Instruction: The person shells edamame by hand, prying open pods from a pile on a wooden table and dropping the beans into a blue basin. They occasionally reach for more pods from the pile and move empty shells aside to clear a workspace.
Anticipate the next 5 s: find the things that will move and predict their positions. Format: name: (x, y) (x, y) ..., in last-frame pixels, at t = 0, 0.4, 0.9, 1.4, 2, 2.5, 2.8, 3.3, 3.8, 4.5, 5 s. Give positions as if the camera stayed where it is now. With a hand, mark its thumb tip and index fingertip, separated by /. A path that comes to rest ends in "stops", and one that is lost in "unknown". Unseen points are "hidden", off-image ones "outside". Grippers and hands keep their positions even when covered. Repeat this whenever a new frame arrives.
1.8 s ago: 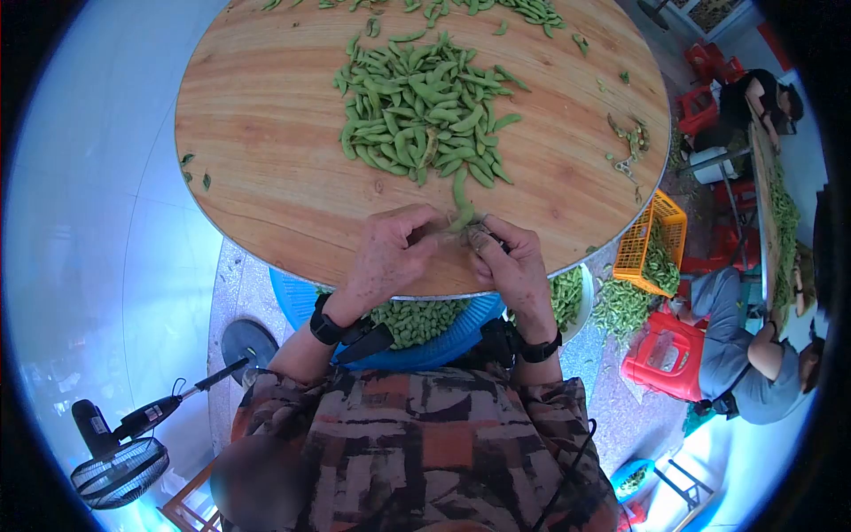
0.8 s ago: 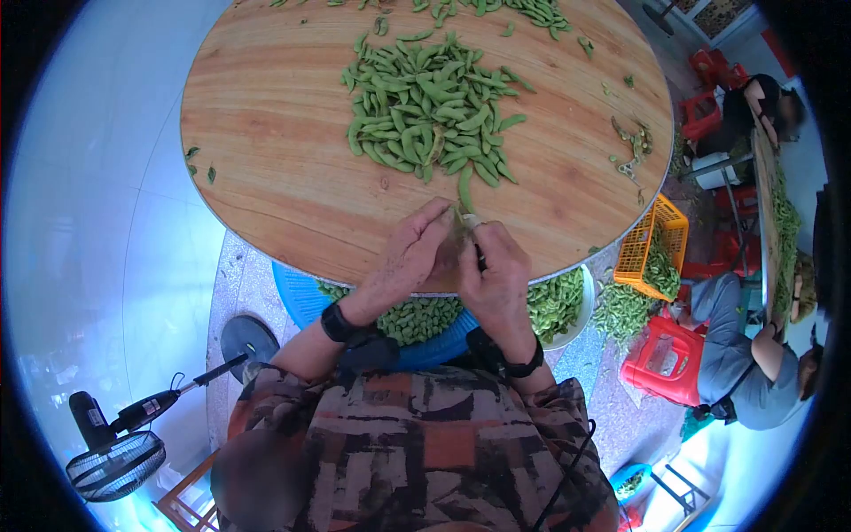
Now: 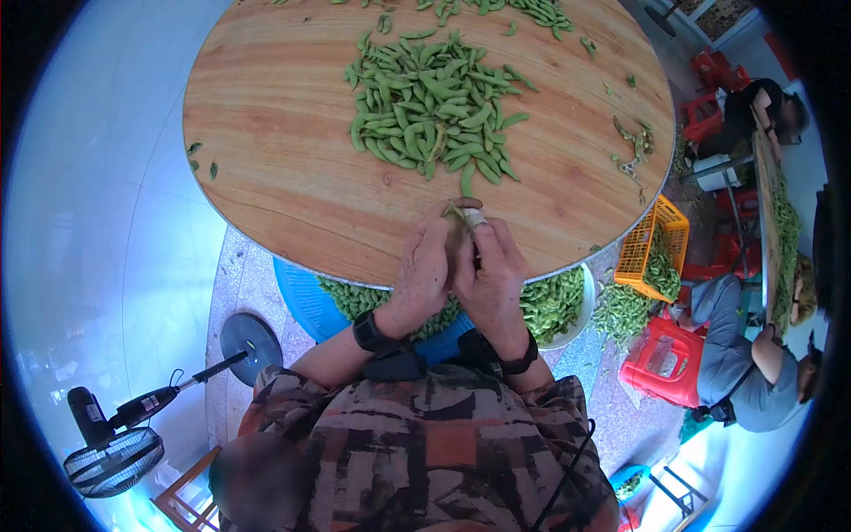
green edamame pod: (456, 215) (459, 217) (448, 226) (568, 291) hidden hidden hidden hidden hidden hidden hidden
long green edamame pod: (467, 180) (467, 180) (467, 180) (467, 180) (492, 205) (476, 234) (468, 234) (461, 221) (448, 218) (560, 308) hidden
yellowish blemished edamame pod: (437, 142) (437, 142) (437, 142) (437, 142) (437, 142) (437, 142) (437, 142) (437, 142) (437, 142) (437, 142) (430, 158)
small black shelling blade: (475, 253) (493, 246) (488, 252) (597, 305) (536, 239) (510, 248) (494, 253) (478, 255) (470, 257) (595, 314) (576, 261)
left hand: (457, 235)/(469, 216) (443, 222)/(460, 212) (438, 229)/(457, 219) (430, 273)/(446, 265) (475, 223)/(476, 210) (460, 250)/(457, 246) (469, 239)/(461, 229) (462, 225)/(471, 226) (454, 245)/(456, 223) (425, 303)/(442, 297) (433, 167)/(429, 144)
right hand: (467, 238)/(468, 216) (474, 234)/(471, 226) (469, 231)/(461, 219) (578, 312)/(565, 295) (515, 226)/(503, 213) (489, 240)/(479, 243) (477, 254)/(468, 244) (471, 246)/(471, 232) (462, 238)/(462, 217) (578, 308)/(561, 297) (558, 257)/(546, 245)

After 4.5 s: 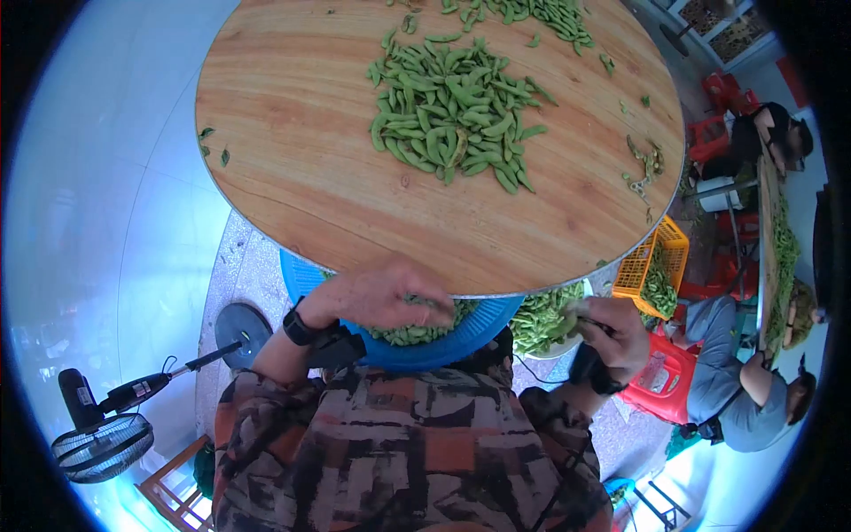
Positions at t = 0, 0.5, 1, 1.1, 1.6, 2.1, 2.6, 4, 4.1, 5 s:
yellowish blemished edamame pod: (459, 148) (452, 164) (482, 228) (480, 230) (486, 254) (479, 238) (465, 230) (509, 234) (531, 237) hidden
small black shelling blade: (601, 327) (587, 275) (521, 244) (518, 245) (511, 252) (504, 260) (480, 262) (529, 266) (546, 268) (577, 273)
left hand: (440, 308)/(456, 302) (454, 173)/(453, 150) (466, 247)/(466, 237) (465, 246)/(464, 238) (472, 261)/(470, 257) (471, 247)/(465, 246) (461, 229)/(482, 221) (441, 226)/(475, 221) (427, 215)/(479, 220) (440, 177)/(463, 155)
right hand: (585, 320)/(570, 309) (570, 270)/(559, 257) (499, 236)/(488, 242) (496, 239)/(487, 246) (501, 254)/(490, 256) (493, 256)/(486, 244) (477, 249)/(476, 234) (529, 239)/(522, 229) (548, 243)/(541, 233) (561, 267)/(551, 251)

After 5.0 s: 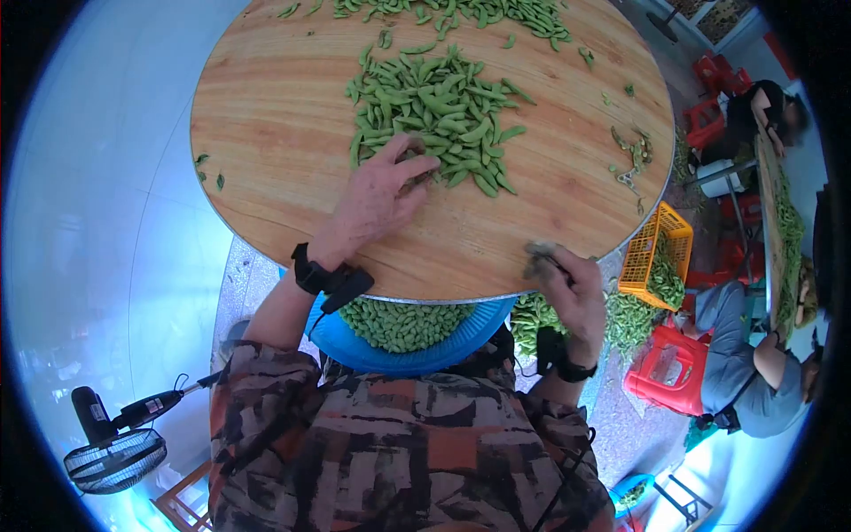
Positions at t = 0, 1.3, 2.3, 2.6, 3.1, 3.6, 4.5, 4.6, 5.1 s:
green edamame pod: (416, 156) (463, 247) (447, 252) (442, 246) (515, 296) hidden hidden hidden hidden
short green edamame pod: hidden hidden hidden hidden hidden (396, 166) (455, 246) (453, 259) (451, 257)
small black shelling blade: (561, 271) hidden (486, 263) (470, 269) (550, 299) (544, 279) (493, 263) (490, 265) (479, 272)
left hand: (416, 187)/(436, 164) (447, 252)/(451, 252) (435, 251)/(439, 274) (426, 235)/(447, 236) (428, 320)/(442, 320) (406, 189)/(404, 176) (446, 254)/(447, 248) (444, 259)/(442, 261) (443, 268)/(441, 267)
right hand: (544, 266)/(533, 250) (481, 248)/(466, 240) (463, 267)/(455, 260) (458, 255)/(452, 241) (530, 299)/(516, 287) (531, 274)/(520, 259) (471, 257)/(459, 237) (475, 263)/(458, 246) (468, 270)/(458, 253)

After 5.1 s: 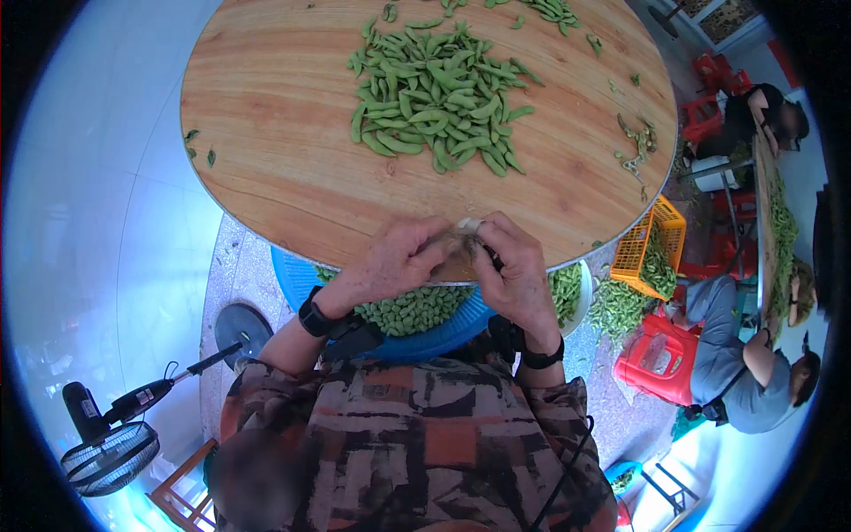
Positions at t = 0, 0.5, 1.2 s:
short green edamame pod: (460, 237) (543, 258) hidden
small black shelling blade: (491, 253) (576, 266) (538, 248)
left hand: (451, 248)/(448, 247) (433, 277)/(464, 261) (392, 165)/(397, 145)
right hand: (478, 250)/(469, 232) (558, 263)/(552, 248) (523, 240)/(511, 221)

